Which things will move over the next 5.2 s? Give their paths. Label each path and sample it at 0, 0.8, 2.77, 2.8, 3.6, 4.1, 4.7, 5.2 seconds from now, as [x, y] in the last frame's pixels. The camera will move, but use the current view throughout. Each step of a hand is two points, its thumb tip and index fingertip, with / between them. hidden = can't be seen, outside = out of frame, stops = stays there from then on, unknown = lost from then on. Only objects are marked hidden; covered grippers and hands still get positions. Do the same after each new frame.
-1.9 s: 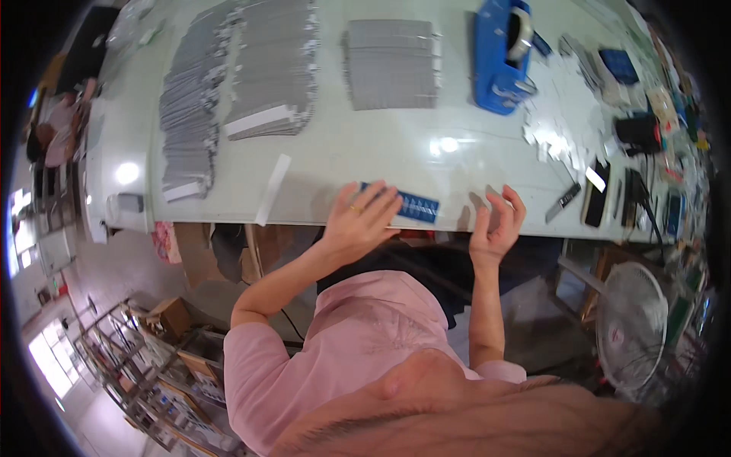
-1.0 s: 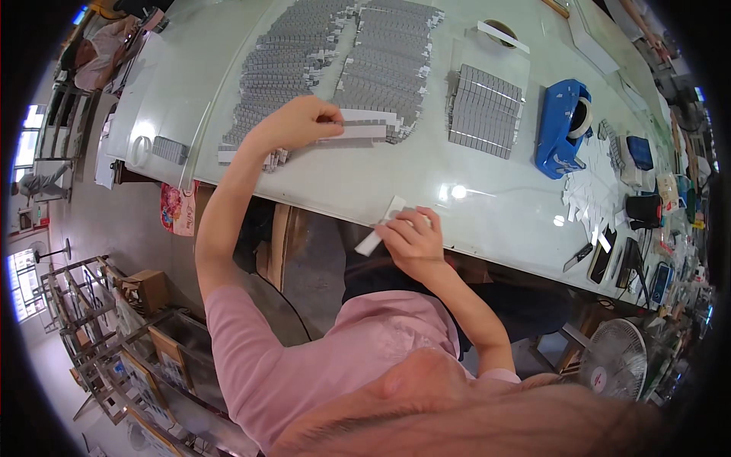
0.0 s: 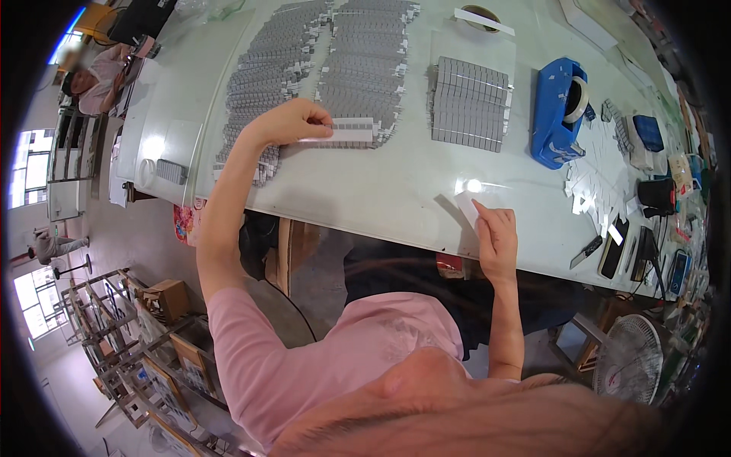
blue and gray cell strip with white backing: [339, 135] [338, 165] [338, 154] stops
white paper strip: [469, 210] [494, 213] [519, 218] stops
fanned pile of gray cell strips: [363, 71] [363, 71] [365, 65] [364, 65] [369, 48] [372, 34] [372, 44] [370, 53]
left hand: [328, 136]/[324, 135] [343, 183]/[343, 161] [328, 140]/[338, 87] [328, 140]/[339, 87] [345, 110]/[356, 59] [350, 81]/[361, 33] [347, 101]/[360, 41] [347, 196]/[337, 155]
right hand: [482, 221]/[474, 204] [511, 223]/[506, 210] [363, 146]/[363, 107] [364, 147]/[364, 108] [381, 112]/[375, 73] [387, 80]/[382, 45] [369, 109]/[376, 52] [487, 203]/[494, 178]

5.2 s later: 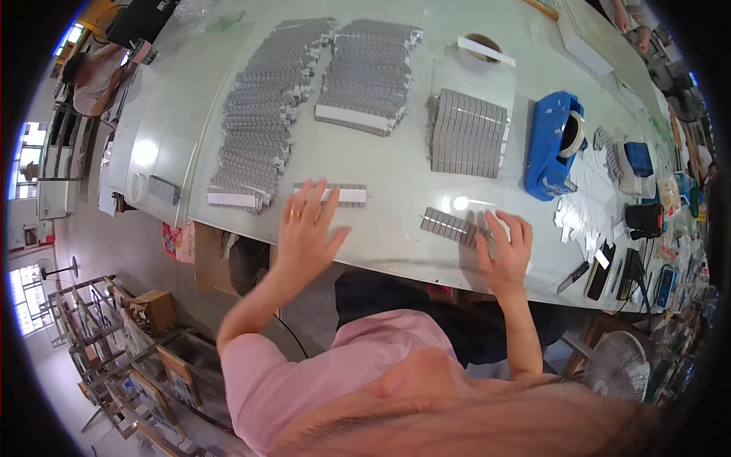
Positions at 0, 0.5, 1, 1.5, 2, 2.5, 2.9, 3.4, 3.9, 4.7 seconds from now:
white paper strip: [511, 250] [511, 250] [510, 275] [478, 255] [454, 230] stops
left hand: [345, 226]/[337, 186] [356, 221]/[349, 185] [413, 239]/[418, 208] [404, 254]/[406, 223] [400, 258]/[410, 228] unknown
right hand: [481, 236]/[489, 213] [481, 264]/[493, 245] [516, 303]/[519, 291] [498, 257]/[501, 248] [475, 238]/[475, 235] [472, 237]/[473, 234] [477, 239]/[478, 233] [518, 235]/[519, 231] [566, 195]/[569, 195] [536, 240]/[540, 240]

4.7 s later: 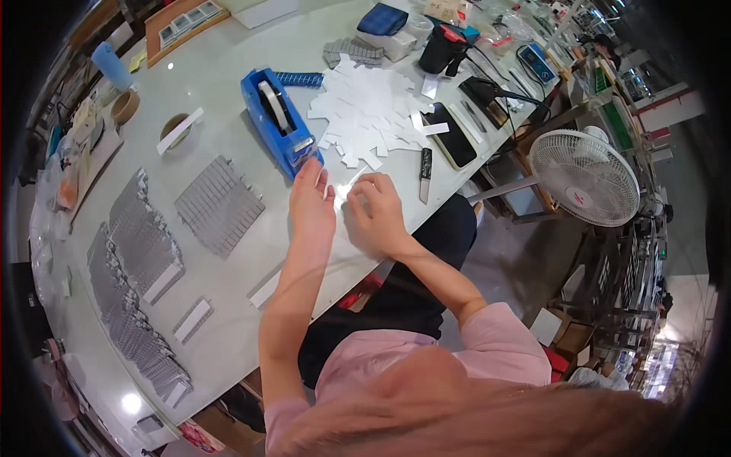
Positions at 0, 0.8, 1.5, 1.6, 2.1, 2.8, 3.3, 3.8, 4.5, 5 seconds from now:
white paper strip: [266, 290] [266, 290] [266, 290] [266, 290] [266, 290] [266, 290] [266, 290] [272, 277] [283, 277] [288, 276]
gray segmented cell strip: [265, 288] [265, 288] [265, 288] [265, 288] [265, 288] [265, 288] [265, 288] [272, 277] [283, 277] [288, 276]
left hand: [311, 160]/[311, 160] [282, 332]/[279, 333] [314, 296]/[306, 294] [314, 295]/[307, 295] [311, 304]/[305, 305] [306, 306]/[300, 302] [306, 308]/[298, 308] [275, 301]/[269, 307] [273, 301]/[263, 304] [268, 322]/[257, 313]
right hand: [355, 196]/[357, 192] [330, 287]/[331, 282] [318, 284]/[315, 281] [318, 284]/[315, 281] [320, 288]/[316, 286] [309, 294]/[307, 289] [311, 293]/[310, 289] [316, 263]/[318, 259] [315, 264]/[317, 258] [327, 268]/[316, 261]

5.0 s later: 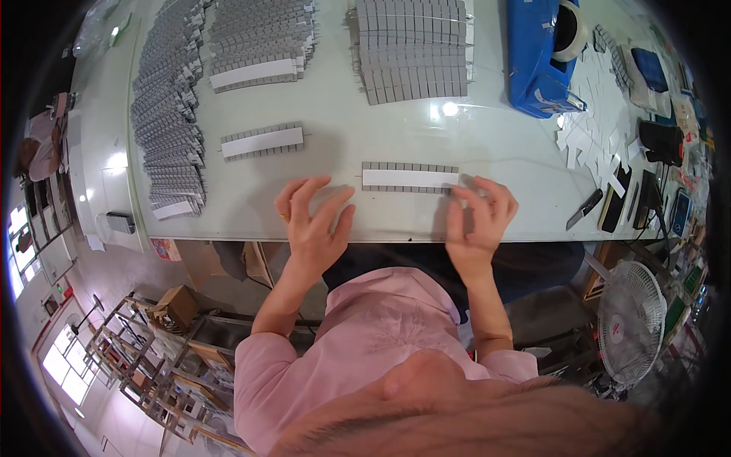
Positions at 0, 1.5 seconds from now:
white paper strip: [410, 178] [406, 211]
gray segmented cell strip: [410, 178] [406, 211]
left hand: [347, 206]/[347, 193] [399, 241]/[404, 209]
right hand: [456, 204]/[456, 192] [482, 217]/[486, 197]

